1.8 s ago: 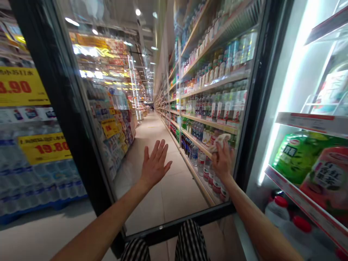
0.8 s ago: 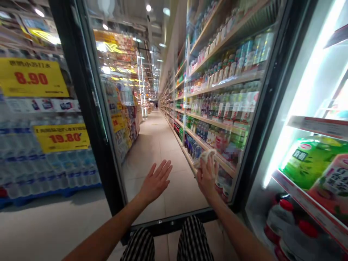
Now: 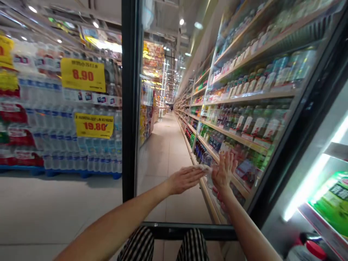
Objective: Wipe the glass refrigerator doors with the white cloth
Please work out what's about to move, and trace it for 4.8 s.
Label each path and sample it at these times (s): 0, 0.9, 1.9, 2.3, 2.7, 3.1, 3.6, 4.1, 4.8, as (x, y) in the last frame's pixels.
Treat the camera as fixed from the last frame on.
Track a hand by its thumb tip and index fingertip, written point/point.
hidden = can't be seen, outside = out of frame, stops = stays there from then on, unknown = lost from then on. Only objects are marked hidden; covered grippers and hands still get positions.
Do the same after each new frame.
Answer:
white cloth: (203, 170) (206, 118) (181, 69) (225, 77) (250, 88) (263, 113) (262, 126) (228, 163) (189, 130)
left hand: (196, 177)/(204, 174) (195, 125)/(207, 119) (188, 103)/(197, 87) (222, 110)/(233, 96) (244, 113)/(257, 101) (254, 134)/(266, 130) (249, 146)/(262, 141) (218, 164)/(228, 164) (177, 143)/(190, 141)
right hand: (215, 163)/(221, 152) (223, 134)/(232, 120) (234, 133)/(243, 119) (246, 137)/(254, 124) (267, 141)/(276, 128) (285, 146)/(294, 134) (286, 151)/(296, 139) (265, 149)/(272, 135) (236, 143)/(242, 128)

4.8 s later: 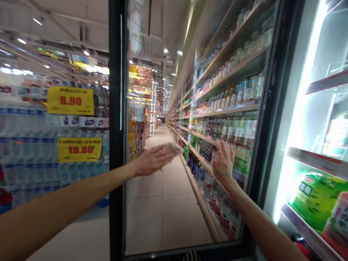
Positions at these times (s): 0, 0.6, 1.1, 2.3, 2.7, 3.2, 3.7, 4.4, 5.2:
white cloth: (173, 149) (164, 166) (164, 135) (198, 144) (206, 142) (213, 167) (194, 167) (157, 153) (174, 161)
left hand: (163, 162)/(174, 159) (151, 176)/(162, 173) (159, 160)/(170, 152) (192, 160)/(204, 152) (199, 164)/(210, 156) (203, 177)/(214, 174) (180, 167)/(194, 165) (148, 164)/(159, 157) (164, 167)/(176, 163)
right hand: (215, 156)/(217, 143) (206, 155)/(207, 143) (207, 158)/(207, 146) (220, 163)/(221, 151) (226, 165)/(227, 153) (229, 166)/(231, 155) (225, 166)/(226, 155) (209, 163)/(210, 151) unknown

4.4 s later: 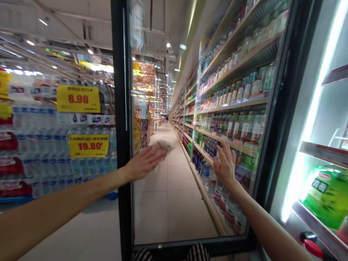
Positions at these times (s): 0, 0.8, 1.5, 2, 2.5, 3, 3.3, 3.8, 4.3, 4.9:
white cloth: (163, 149) (179, 156) (193, 149) (197, 148) (189, 142) (193, 149) (248, 147) (254, 148) (239, 145) (243, 154)
left hand: (154, 159)/(165, 152) (169, 162)/(181, 158) (182, 157)/(194, 151) (188, 160)/(200, 153) (182, 160)/(181, 138) (182, 157)/(181, 139) (182, 157)/(181, 139) (182, 157)/(182, 139) stops

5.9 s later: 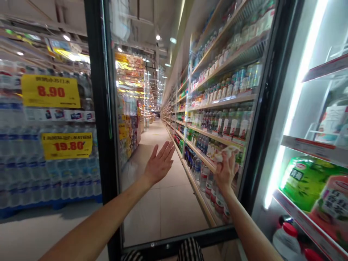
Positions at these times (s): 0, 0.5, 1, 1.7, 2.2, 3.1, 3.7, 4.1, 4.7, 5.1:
white cloth: (226, 154) (213, 153) (215, 151) (204, 127) (165, 111) (126, 95) (182, 97) (194, 115) (196, 121) (191, 128)
left hand: (171, 160)/(175, 148) (171, 161)/(175, 148) (164, 162)/(167, 148) (154, 163)/(155, 148) (115, 153)/(108, 134) (103, 144)/(93, 123) (152, 119)/(149, 100) (152, 121)/(149, 102) (153, 124)/(151, 105) (177, 147)/(182, 134)
right hand: (217, 163)/(218, 153) (207, 165)/(205, 156) (208, 163)/(207, 152) (198, 144)/(198, 132) (164, 130)/(160, 118) (135, 117)/(125, 104) (185, 112)/(180, 101) (201, 123)/(197, 112) (201, 134)/(196, 125) (199, 139)/(194, 129)

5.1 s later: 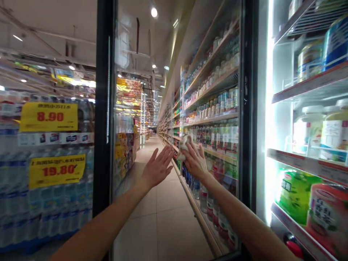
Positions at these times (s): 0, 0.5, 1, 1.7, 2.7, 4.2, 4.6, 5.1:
white cloth: (185, 146) (191, 155) (190, 160) (211, 169) (213, 184) (193, 179) (160, 182) (164, 198)
left hand: (173, 166)/(176, 152) (173, 165)/(176, 152) (173, 167)/(176, 154) (172, 184)/(176, 171) (171, 197)/(174, 183) (144, 218)/(150, 202) (161, 207)/(162, 188) (160, 213)/(165, 205)
right hand: (193, 156)/(188, 147) (196, 166)/(191, 157) (194, 173)/(190, 164) (206, 183)/(204, 173) (209, 197)/(207, 185) (190, 194)/(186, 185) (160, 203)/(155, 193) (186, 195)/(185, 184)

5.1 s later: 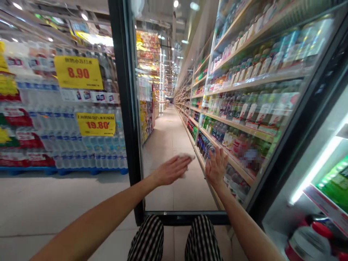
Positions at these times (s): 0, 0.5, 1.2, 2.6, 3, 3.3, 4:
white cloth: (186, 159) (173, 171) (180, 136) (231, 136) (245, 141) (246, 159) (265, 118)
left hand: (182, 170)/(187, 164) (165, 178)/(173, 174) (178, 156)/(186, 147) (223, 157)/(233, 149) (237, 158)/(247, 153) (240, 167)/(245, 165) (260, 141)/(268, 134)
right hand: (208, 161)/(209, 150) (207, 162)/(210, 151) (211, 163)/(213, 152) (241, 168)/(248, 157) (252, 167)/(259, 155) (261, 168)/(267, 156) (269, 168)/(277, 156)

